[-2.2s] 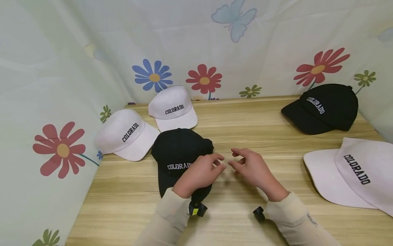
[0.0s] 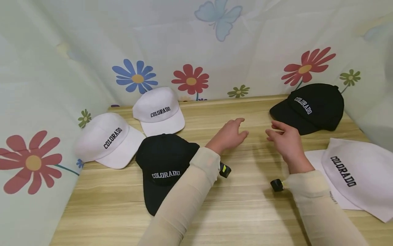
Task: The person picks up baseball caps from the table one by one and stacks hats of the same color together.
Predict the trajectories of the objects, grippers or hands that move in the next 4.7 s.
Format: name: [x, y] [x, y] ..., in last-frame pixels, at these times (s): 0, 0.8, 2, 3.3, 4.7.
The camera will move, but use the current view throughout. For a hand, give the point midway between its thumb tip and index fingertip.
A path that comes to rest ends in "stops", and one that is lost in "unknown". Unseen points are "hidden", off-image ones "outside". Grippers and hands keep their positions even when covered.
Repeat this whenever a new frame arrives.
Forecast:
black baseball cap: [309, 108] [309, 108] [310, 107] [304, 110] [290, 104]
left hand: [247, 125] [260, 118] [279, 115] [280, 117] [262, 115]
right hand: [270, 124] [288, 120] [307, 120] [316, 123] [303, 118]

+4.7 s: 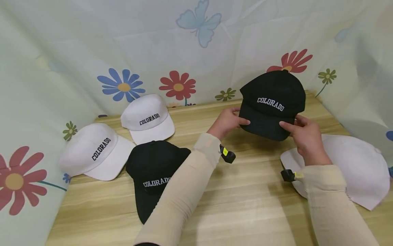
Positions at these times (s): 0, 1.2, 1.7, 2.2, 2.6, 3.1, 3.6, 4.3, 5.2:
black baseball cap: [273, 104] [244, 112] [229, 119] [212, 123] [197, 131] [181, 138] [161, 152] [151, 166] [156, 180]
left hand: [248, 116] [221, 124] [207, 132] [191, 138] [178, 147] [162, 154] [144, 169] [137, 182] [142, 192]
right hand: [286, 117] [267, 124] [254, 128] [239, 132] [225, 138] [209, 143] [190, 155] [178, 167] [181, 183]

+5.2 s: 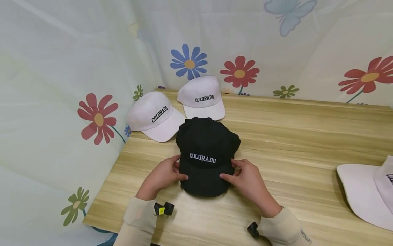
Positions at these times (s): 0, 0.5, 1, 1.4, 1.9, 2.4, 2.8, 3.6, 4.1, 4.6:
left hand: [189, 164] [191, 163] [193, 163] [190, 158] [179, 143] [166, 131] [159, 130] [153, 132] stops
right hand: [228, 166] [230, 165] [234, 165] [238, 157] [232, 127] [202, 109] [193, 101] [190, 106] [186, 110] [183, 114]

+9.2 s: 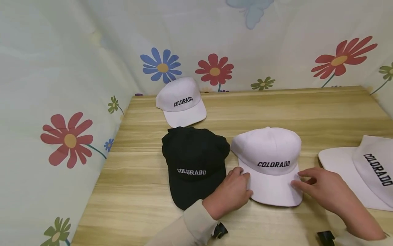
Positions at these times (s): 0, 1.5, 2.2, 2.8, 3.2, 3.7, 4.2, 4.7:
white baseball cap: [270, 164] [256, 169] stops
left hand: [250, 184] [230, 145] [187, 101] [172, 106] [172, 121] [172, 123] [174, 121] [169, 120]
right hand: [293, 178] [239, 127] [214, 101] [203, 97] [205, 100] [204, 108] [203, 111] [202, 107]

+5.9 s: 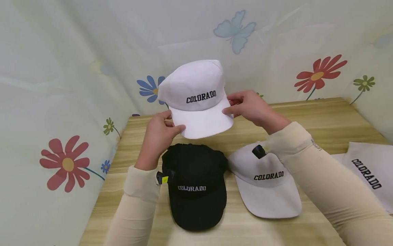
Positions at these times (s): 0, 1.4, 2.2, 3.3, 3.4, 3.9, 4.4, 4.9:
white baseball cap: [197, 98] [271, 163] [269, 176] [268, 171] stops
left hand: [186, 121] [248, 173] [248, 190] [265, 189] [275, 190] [326, 190] [338, 178] [341, 164]
right hand: [226, 106] [297, 169] [294, 185] [315, 180] [320, 181] [342, 190] [360, 202] [365, 211]

